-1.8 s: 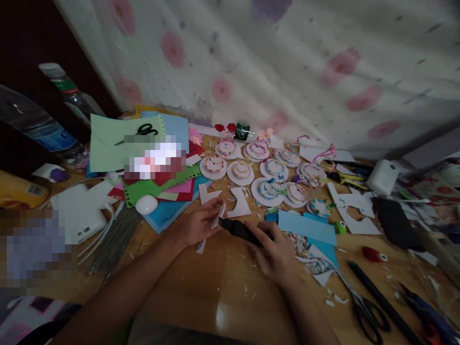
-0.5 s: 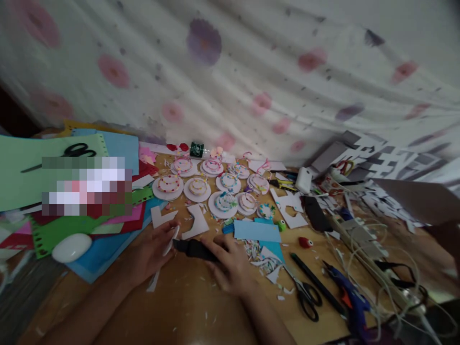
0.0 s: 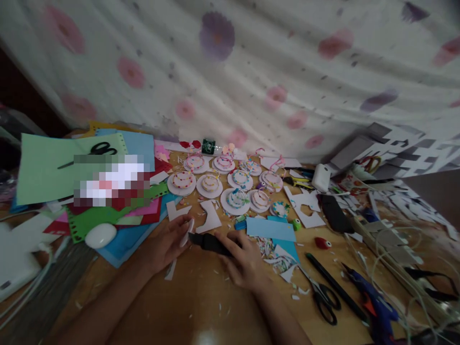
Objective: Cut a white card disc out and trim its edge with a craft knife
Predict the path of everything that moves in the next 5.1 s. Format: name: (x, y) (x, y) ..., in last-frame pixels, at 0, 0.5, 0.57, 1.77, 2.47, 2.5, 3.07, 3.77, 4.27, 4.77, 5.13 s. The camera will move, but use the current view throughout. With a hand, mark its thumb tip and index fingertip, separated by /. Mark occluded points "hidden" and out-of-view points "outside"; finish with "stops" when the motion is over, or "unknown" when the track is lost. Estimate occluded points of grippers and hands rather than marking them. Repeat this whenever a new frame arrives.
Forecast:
black craft knife: (213, 243) (216, 244) (220, 240) (212, 248) (213, 245) (213, 245) (231, 235) (233, 236) (236, 232) (230, 232) (229, 235)
left hand: (190, 224)/(192, 220) (190, 227)/(192, 225) (192, 232)/(193, 229) (191, 223)/(187, 241) (192, 225)/(187, 239) (192, 225)/(187, 239) (193, 230)/(190, 241) (188, 226)/(187, 231) (188, 223)/(184, 232) (187, 220)/(180, 235) (186, 220)/(179, 236)
right hand: (223, 254)/(216, 233) (224, 252)/(217, 231) (226, 247)/(222, 225) (221, 256)/(215, 238) (223, 252)/(219, 233) (223, 253)/(219, 233) (229, 243)/(231, 224) (231, 243)/(228, 223) (230, 239)/(234, 218) (226, 244)/(231, 221) (225, 246)/(227, 227)

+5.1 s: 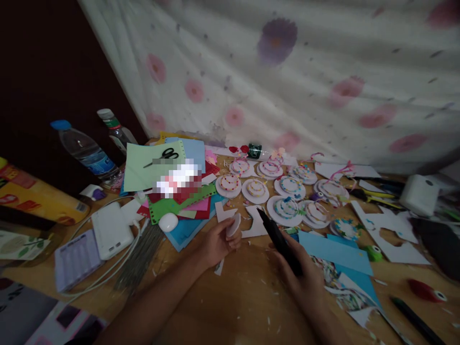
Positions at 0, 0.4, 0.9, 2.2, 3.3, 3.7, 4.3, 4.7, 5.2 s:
white card disc: (234, 225) (237, 224) hidden (236, 235) (237, 234) (238, 238) (223, 292) (212, 315) (232, 338)
black craft knife: (280, 242) (277, 250) (262, 249) (262, 248) (263, 252) (266, 251) (297, 253) (303, 334) (265, 335)
left hand: (237, 219)/(231, 232) (238, 218)/(238, 225) unknown
right hand: (275, 252)/(278, 234) (277, 260)/(275, 237) (271, 262)/(265, 241) (274, 262)/(270, 241) (273, 265)/(269, 245) (275, 263)/(271, 241) (295, 271)/(289, 256) outside/(288, 327) outside/(255, 322)

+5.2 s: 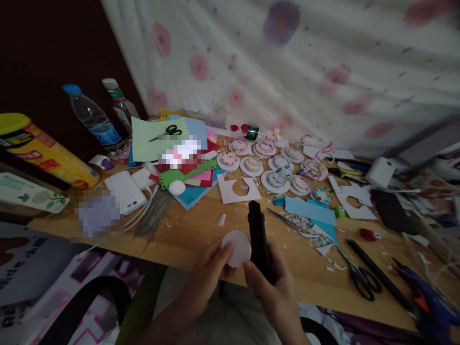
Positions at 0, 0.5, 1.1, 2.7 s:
white card disc: (236, 248) (244, 256) (226, 238) (223, 244)
black craft knife: (259, 244) (269, 243) (266, 247) (275, 263)
left hand: (233, 242)/(236, 259) (240, 245)/(247, 262) (228, 232)/(229, 239) (227, 231)/(218, 251)
right hand: (246, 259)/(251, 241) (257, 253)/(259, 241) (267, 259)/(261, 239) (273, 282)/(271, 255)

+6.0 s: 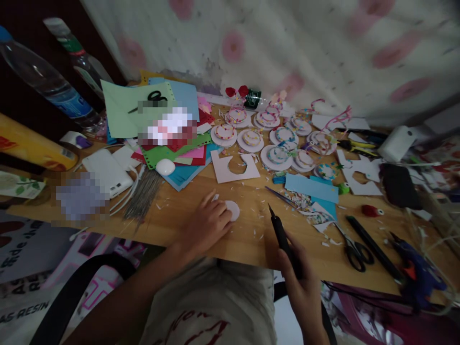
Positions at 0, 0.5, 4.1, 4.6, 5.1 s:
black craft knife: (283, 241) hidden hidden hidden (307, 239)
smartphone with lit screen: (167, 126) (167, 126) (158, 110) (162, 116) (162, 116)
left hand: (232, 223)/(235, 222) (228, 206)/(234, 199) (193, 111)/(190, 112) unknown

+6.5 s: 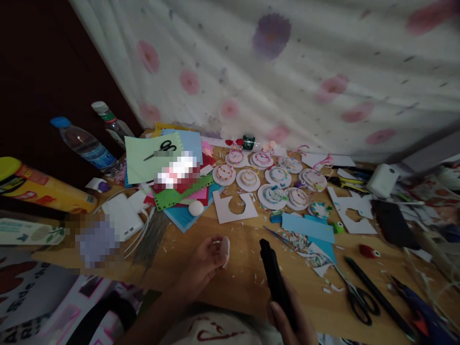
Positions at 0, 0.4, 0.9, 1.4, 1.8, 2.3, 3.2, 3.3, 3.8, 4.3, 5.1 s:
white card disc: (225, 252) (224, 253) (218, 249) (223, 251) (230, 261) (228, 266) (226, 257) (224, 257) (224, 258) (224, 258) (224, 263)
black craft knife: (276, 283) (276, 281) (275, 279) (274, 277) (257, 289) (262, 291) (273, 282) (273, 281) (257, 291) (256, 293) (250, 293)
left hand: (228, 257)/(223, 240) (228, 259)/(223, 240) (220, 252)/(220, 238) (223, 242)/(223, 240) (233, 250)/(232, 246) (231, 253)/(232, 250) (227, 246)/(226, 244) (226, 244)/(225, 245) unknown

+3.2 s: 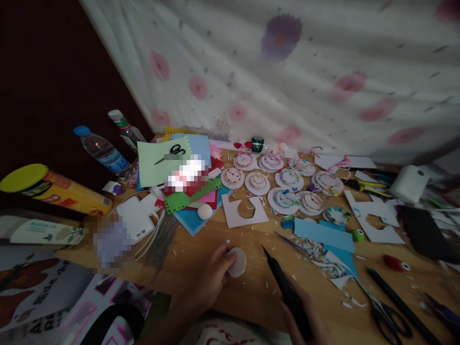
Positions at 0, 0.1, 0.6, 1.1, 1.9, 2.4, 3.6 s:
black craft knife: (287, 291) (287, 291) (269, 301) (269, 303) (262, 302) (282, 295) (257, 302)
right hand: (285, 305)/(284, 279) (285, 305)/(284, 279) (279, 318)/(268, 292) (278, 321)/(270, 292) (276, 321)/(262, 298) (289, 312)/(283, 283) (271, 316)/(257, 299)

